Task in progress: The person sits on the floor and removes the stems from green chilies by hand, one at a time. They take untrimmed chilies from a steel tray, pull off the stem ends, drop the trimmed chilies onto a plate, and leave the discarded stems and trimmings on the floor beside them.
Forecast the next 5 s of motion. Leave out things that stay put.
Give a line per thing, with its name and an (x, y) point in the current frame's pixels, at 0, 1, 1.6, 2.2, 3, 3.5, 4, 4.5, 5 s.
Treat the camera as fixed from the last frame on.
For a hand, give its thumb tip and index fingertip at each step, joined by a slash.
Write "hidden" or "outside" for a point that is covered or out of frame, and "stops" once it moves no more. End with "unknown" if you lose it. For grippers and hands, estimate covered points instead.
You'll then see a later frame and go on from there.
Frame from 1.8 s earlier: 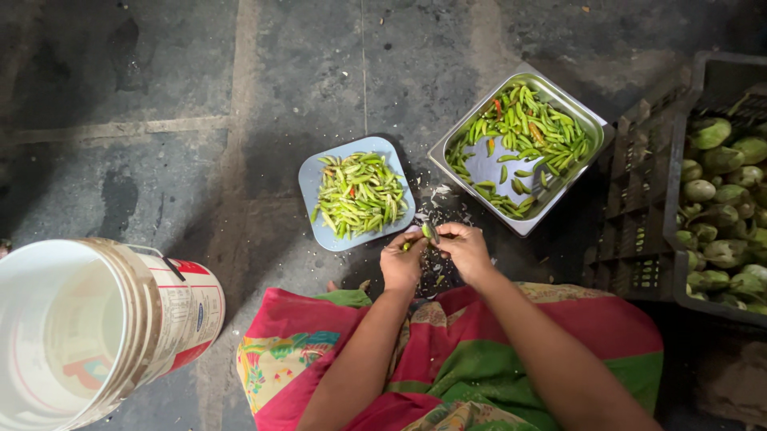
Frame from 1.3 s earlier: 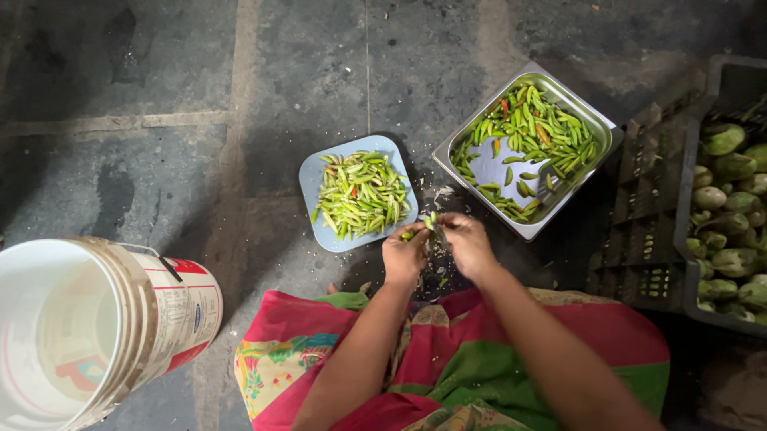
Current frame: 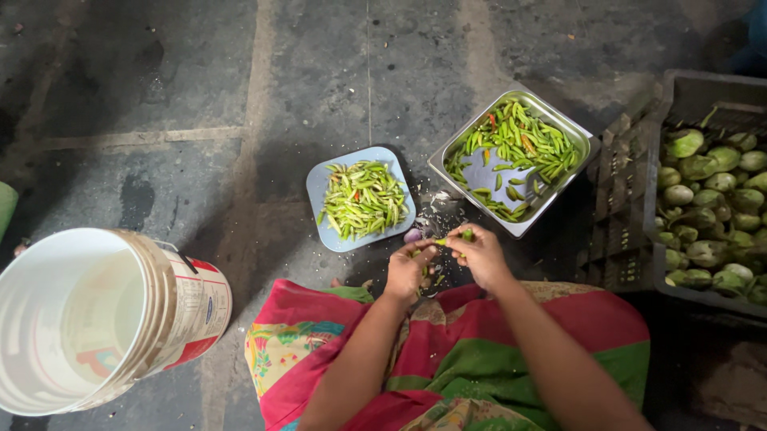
handful of slit green chilies: (466, 237) (451, 238) (450, 238) (448, 239) (444, 241) (446, 232) (443, 236) (454, 255) (447, 246)
left hand: (433, 250)/(434, 244) (426, 242)/(426, 237) (425, 244)/(425, 240) (425, 244)/(425, 243) (421, 242)/(423, 243) (422, 236)/(422, 234) (425, 238)/(424, 237) (436, 260)/(430, 249) (443, 267)/(435, 249)
right hand: (449, 241)/(451, 237) (436, 240)/(437, 235) (437, 241)/(436, 240) (433, 243)/(432, 242) (430, 239)/(428, 240) (431, 238)/(432, 232) (430, 240)/(425, 239) (440, 240)/(440, 243) (433, 255)/(431, 251)

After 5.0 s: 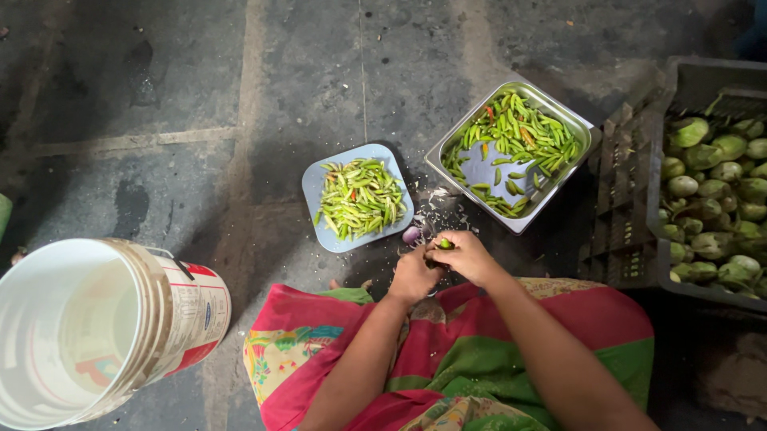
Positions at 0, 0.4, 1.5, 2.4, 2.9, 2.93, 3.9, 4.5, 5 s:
handful of green chilies: (429, 262) (415, 250) (409, 245) (409, 241) (392, 212) (391, 211) (403, 260) (406, 244) (407, 246)
handful of slit green chilies: (446, 244) (457, 233) (451, 234) (448, 228) (398, 188) (392, 186) hidden hidden hidden
green chili: hidden hidden hidden hidden hidden hidden (412, 272) (431, 237) (429, 237)
left hand: (442, 267)/(434, 248) (432, 245)/(430, 238) (424, 238)/(425, 234) (423, 232)/(425, 234) (389, 203)/(391, 202) (381, 199)/(384, 198) (387, 234)/(395, 236) (423, 238)/(421, 234) (425, 240)/(424, 237)
right hand: (432, 254)/(430, 250) (441, 238)/(445, 234) (436, 237)/(434, 234) (433, 235)/(434, 231) (395, 197)/(389, 195) (389, 194)/(384, 190) (416, 278)/(418, 269) (437, 242)/(436, 234) (435, 237)/(434, 233)

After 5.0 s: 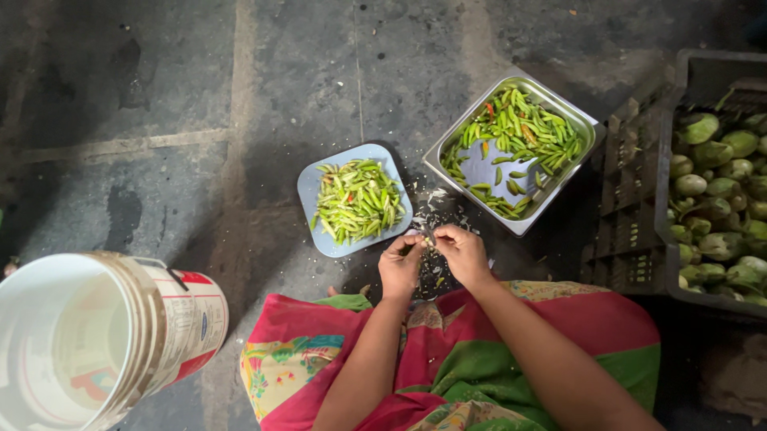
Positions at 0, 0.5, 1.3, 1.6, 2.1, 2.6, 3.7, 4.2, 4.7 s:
handful of green chilies: (405, 250) (405, 251) (406, 244) (418, 257) (418, 265) (412, 260) (408, 253) (413, 251) (413, 246)
green chili: (428, 241) (421, 243) (431, 236) (443, 252) (438, 264) hidden hidden hidden hidden
green chili: hidden hidden hidden hidden hidden (430, 250) (428, 243) (429, 245) (427, 228)
left hand: (424, 244)/(423, 241) (419, 245)/(417, 241) (419, 236)/(421, 236) (432, 251)/(428, 250) (409, 240)/(420, 247) (427, 248)/(429, 252) (425, 246)/(423, 241) (423, 241)/(424, 241) (417, 226)/(420, 227)
right hand: (434, 241)/(433, 236) (432, 242)/(430, 240) (430, 237)/(427, 235) (441, 238)/(437, 243) (422, 276)/(424, 265) (438, 248)/(437, 244) (438, 239)/(435, 238) (431, 238)/(429, 238) (427, 222)/(425, 225)

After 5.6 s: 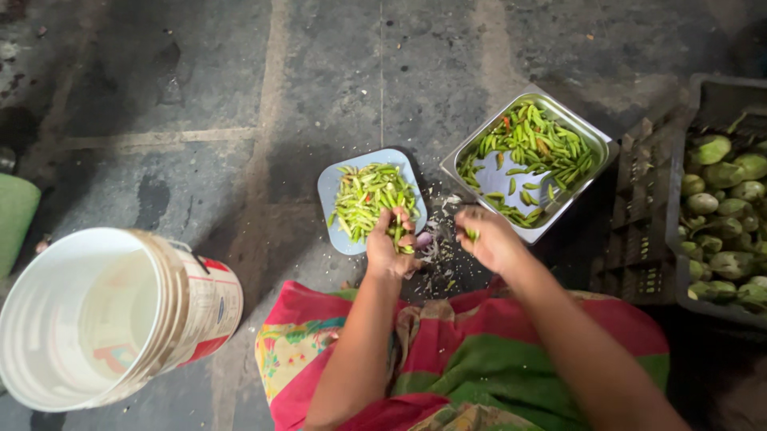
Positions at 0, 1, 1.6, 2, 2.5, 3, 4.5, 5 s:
handful of green chilies: (399, 236) (410, 253) (418, 256) (420, 255) (420, 253) (420, 250) (382, 221) (418, 263)
left hand: (386, 209)/(399, 212) (427, 243)/(426, 247) (437, 250)/(437, 246) (437, 249)/(435, 244) (434, 247)/(434, 244) (434, 243)/(434, 243) (364, 206)/(372, 202) (399, 240)/(416, 241)
right hand: (460, 214)/(459, 218) (451, 264)/(447, 255) (446, 251)/(445, 247) (446, 248)/(446, 245) (446, 244)/(442, 243) (442, 243)/(439, 242) (411, 176)/(404, 167) (436, 274)/(439, 267)

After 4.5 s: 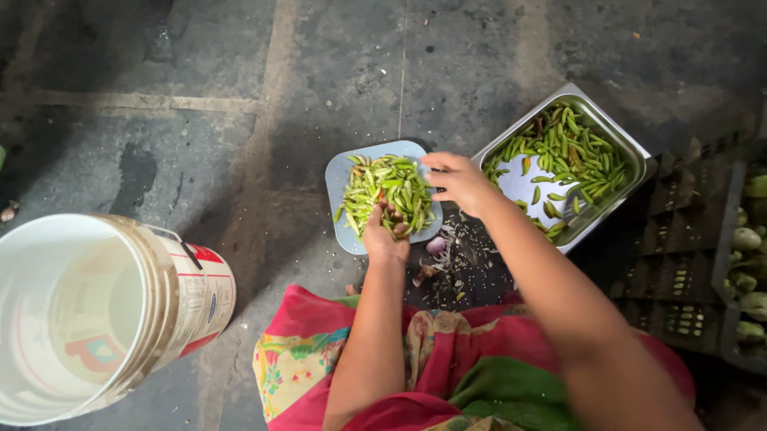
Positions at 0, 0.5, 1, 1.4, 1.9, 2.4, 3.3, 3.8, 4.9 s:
handful of green chilies: (392, 220) (429, 271) (430, 277) (435, 270) (425, 263) (430, 262) (431, 255) (428, 248) (433, 269)
green chili: hidden hidden hidden (461, 261) (453, 254) (452, 254) (453, 250) (451, 239) hidden
left hand: (374, 202)/(384, 198) (411, 244)/(428, 247) (410, 253)/(433, 254) (431, 251)/(437, 252) (452, 256)/(450, 252) (450, 256)/(447, 251) (444, 253)/(444, 251) (443, 238)/(444, 239) (434, 247)/(440, 249)
right hand: (430, 175)/(423, 164) (448, 285)/(451, 277) (448, 293)/(446, 282) (466, 269)/(466, 261) (458, 260)/(459, 254) (459, 255)/(457, 250) (456, 251)/(455, 249) (454, 237)/(452, 239) (462, 265)/(460, 261)

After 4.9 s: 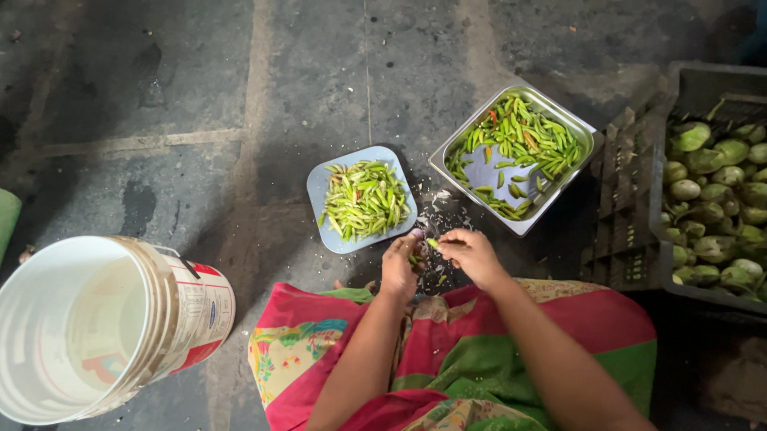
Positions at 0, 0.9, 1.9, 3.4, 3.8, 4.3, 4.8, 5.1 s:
green chili: hidden hidden hidden (433, 240) (431, 243) (434, 245) (452, 259) hidden
left hand: (413, 237)/(418, 238) (427, 241)/(424, 237) (425, 244)/(424, 246) (429, 244)/(427, 238) (427, 243)/(426, 239) (426, 238)/(428, 241) (418, 245)/(432, 242) (409, 247)/(427, 241)

